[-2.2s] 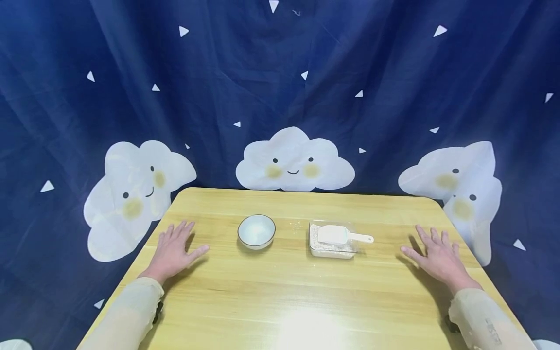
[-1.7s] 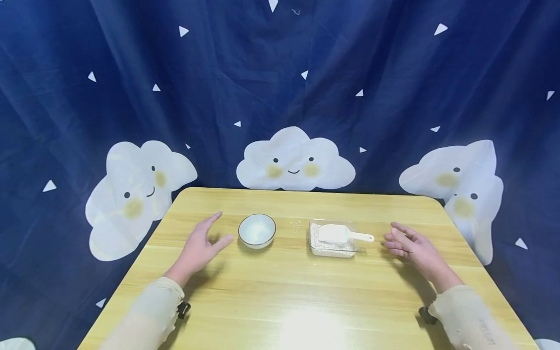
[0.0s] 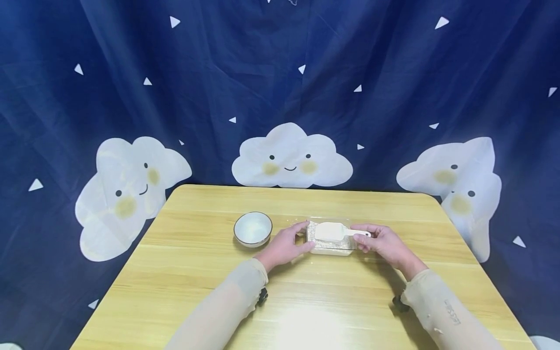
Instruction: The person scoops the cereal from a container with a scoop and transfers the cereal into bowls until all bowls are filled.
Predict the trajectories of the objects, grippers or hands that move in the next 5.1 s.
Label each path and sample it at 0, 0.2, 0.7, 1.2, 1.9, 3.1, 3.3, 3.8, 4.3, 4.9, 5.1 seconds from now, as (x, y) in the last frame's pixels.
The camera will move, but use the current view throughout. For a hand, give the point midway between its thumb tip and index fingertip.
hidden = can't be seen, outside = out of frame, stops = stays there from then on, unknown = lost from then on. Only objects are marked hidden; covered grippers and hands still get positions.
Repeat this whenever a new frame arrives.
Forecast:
white plastic scoop: (337, 231) (336, 231) (353, 230) (360, 231) (346, 232) (357, 221) (352, 221) (351, 222) (346, 223) (337, 219) (324, 217)
left hand: (311, 233) (311, 233) (311, 234) (311, 234) (310, 234) (310, 235) (310, 235) (286, 225) (236, 226) (242, 229) (243, 230)
right hand: (352, 235) (352, 234) (371, 231) (372, 230) (358, 234) (375, 229) (372, 228) (371, 228) (365, 226) (354, 222) (342, 218)

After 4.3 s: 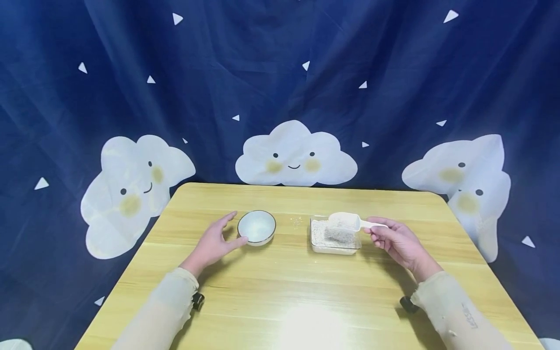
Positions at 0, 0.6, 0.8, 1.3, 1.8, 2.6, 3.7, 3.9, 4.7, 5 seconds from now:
white plastic scoop: (351, 223) (342, 218) (329, 216) (292, 214) (275, 219) (272, 215) (266, 215) (277, 213) (353, 218) (361, 220)
right hand: (371, 226) (359, 221) (346, 217) (308, 214) (285, 218) (280, 217) (278, 227) (287, 218) (367, 220) (376, 222)

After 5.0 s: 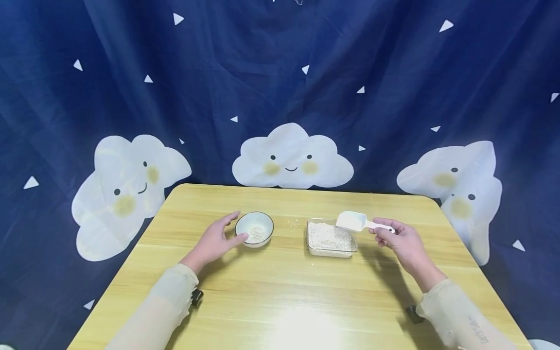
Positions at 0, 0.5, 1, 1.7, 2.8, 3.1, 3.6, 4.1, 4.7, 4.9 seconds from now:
white plastic scoop: (358, 223) (361, 224) (360, 225) (362, 225) (348, 229) (345, 230) (345, 231) (348, 226) (351, 218) (352, 218)
left hand: (243, 224) (274, 225) (306, 236) (310, 237) stops
right hand: (373, 225) (375, 228) (376, 229) (376, 226) (361, 230) (359, 231) (359, 232) (366, 230) (368, 225) (369, 225)

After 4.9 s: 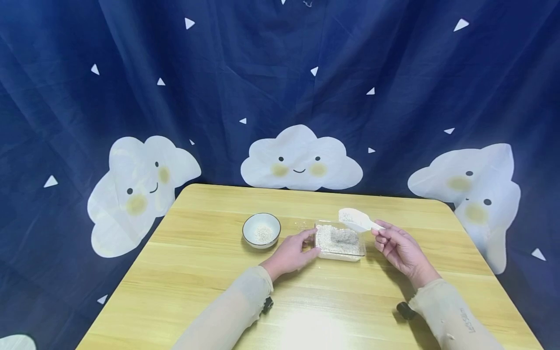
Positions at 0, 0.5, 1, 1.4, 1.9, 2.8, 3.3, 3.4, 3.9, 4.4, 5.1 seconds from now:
white plastic scoop: (360, 221) (359, 215) (340, 209) (305, 211) (282, 219) (275, 223) (271, 225) (270, 224) (292, 219) (355, 214) (368, 232)
left hand: (318, 240) (302, 231) (249, 228) (252, 229) (251, 230) (252, 231) (252, 231) (252, 231) (252, 230) (275, 227) (316, 238)
right hand: (378, 228) (376, 224) (358, 215) (323, 213) (295, 219) (283, 225) (280, 234) (281, 234) (306, 222) (367, 220) (385, 233)

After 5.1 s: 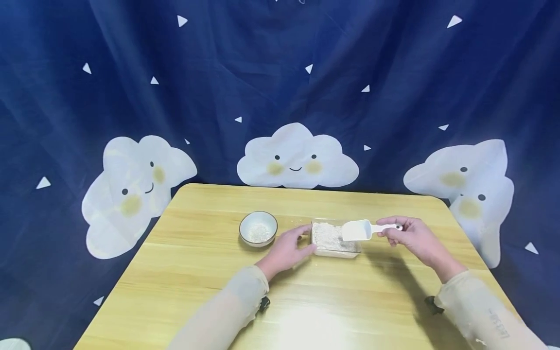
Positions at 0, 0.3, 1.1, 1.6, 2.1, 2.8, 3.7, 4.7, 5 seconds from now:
white plastic scoop: (364, 229) (363, 232) (350, 237) (344, 238) (336, 239) (358, 221) (301, 214) (272, 221) (301, 214)
left hand: (313, 236) (313, 237) (314, 238) (314, 237) (314, 238) (314, 238) (249, 230) stops
right hand: (381, 230) (376, 230) (366, 238) (358, 238) (350, 242) (375, 230) (315, 214) (281, 227) (317, 216)

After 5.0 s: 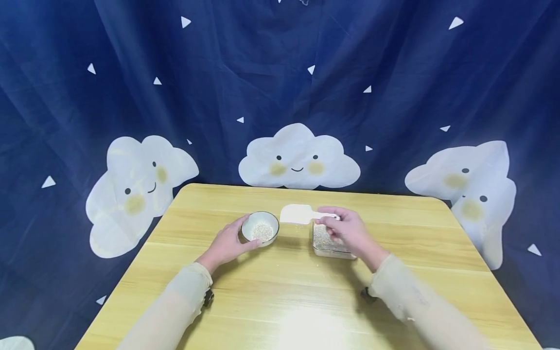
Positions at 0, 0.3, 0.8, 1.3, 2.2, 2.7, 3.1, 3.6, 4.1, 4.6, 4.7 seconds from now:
white plastic scoop: (303, 214) (348, 222) (360, 228) (359, 232) (355, 239) (347, 239) (350, 238) (365, 225) (357, 223) (345, 217) (339, 215)
left hand: (252, 229) (255, 226) (305, 237) (316, 237) stops
right hand: (318, 216) (364, 223) (376, 229) (373, 232) (366, 238) (359, 241) (363, 240) (382, 233) (374, 230) (362, 221) (356, 220)

